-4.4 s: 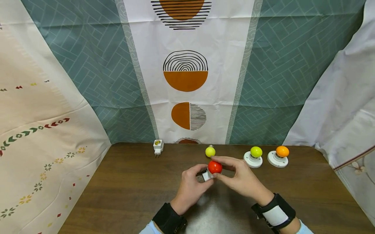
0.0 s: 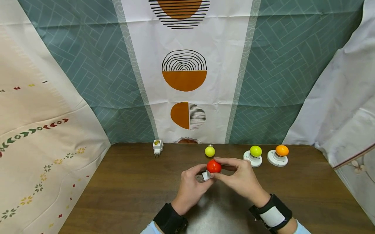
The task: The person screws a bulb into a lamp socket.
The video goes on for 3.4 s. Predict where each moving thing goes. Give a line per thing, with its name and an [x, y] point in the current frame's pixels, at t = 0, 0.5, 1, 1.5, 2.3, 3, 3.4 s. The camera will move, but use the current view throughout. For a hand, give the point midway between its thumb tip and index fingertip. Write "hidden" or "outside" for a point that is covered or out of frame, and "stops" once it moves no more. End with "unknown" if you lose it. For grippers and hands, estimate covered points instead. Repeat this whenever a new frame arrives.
red light bulb: [214, 166] [213, 166] [212, 164] [214, 169] [228, 163] [254, 159] [272, 165]
white plug-in lamp socket: [207, 175] [207, 174] [209, 173] [210, 176] [220, 167] [245, 161] [262, 166]
left hand: [212, 173] [211, 172] [211, 171] [212, 175] [204, 165] [196, 163] [196, 164]
right hand: [212, 168] [212, 168] [214, 170] [213, 174] [225, 169] [251, 164] [268, 167]

